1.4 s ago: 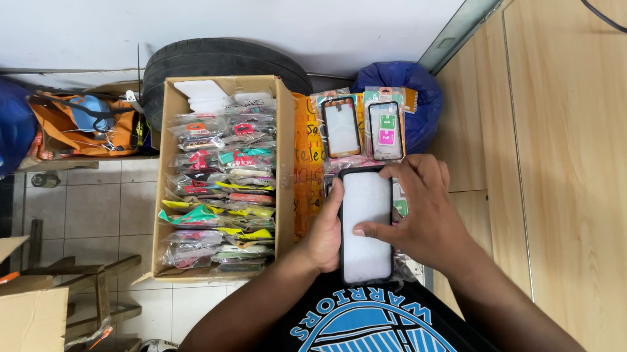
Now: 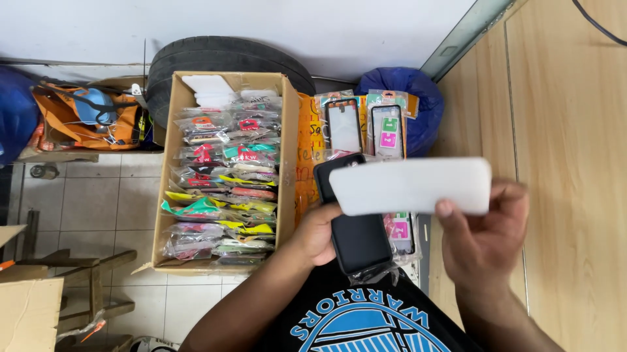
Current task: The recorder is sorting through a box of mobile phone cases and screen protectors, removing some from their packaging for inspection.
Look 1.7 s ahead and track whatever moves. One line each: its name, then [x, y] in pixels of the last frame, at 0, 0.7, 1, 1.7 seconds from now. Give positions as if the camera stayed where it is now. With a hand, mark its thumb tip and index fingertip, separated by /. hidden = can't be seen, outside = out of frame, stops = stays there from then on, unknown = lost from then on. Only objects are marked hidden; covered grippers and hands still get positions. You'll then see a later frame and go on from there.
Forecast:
black phone case in clear wrapper: [355, 219] [222, 122] [226, 133] [220, 139]
white foam insert: [409, 187] [346, 104] [281, 75] [192, 81]
left hand: [344, 197]/[369, 193] [222, 97]/[204, 71] [223, 109]/[206, 114] [215, 123]/[194, 142]
right hand: [449, 205]/[477, 203] [377, 126]/[390, 105] [314, 91]/[318, 71] [205, 75]/[190, 69]

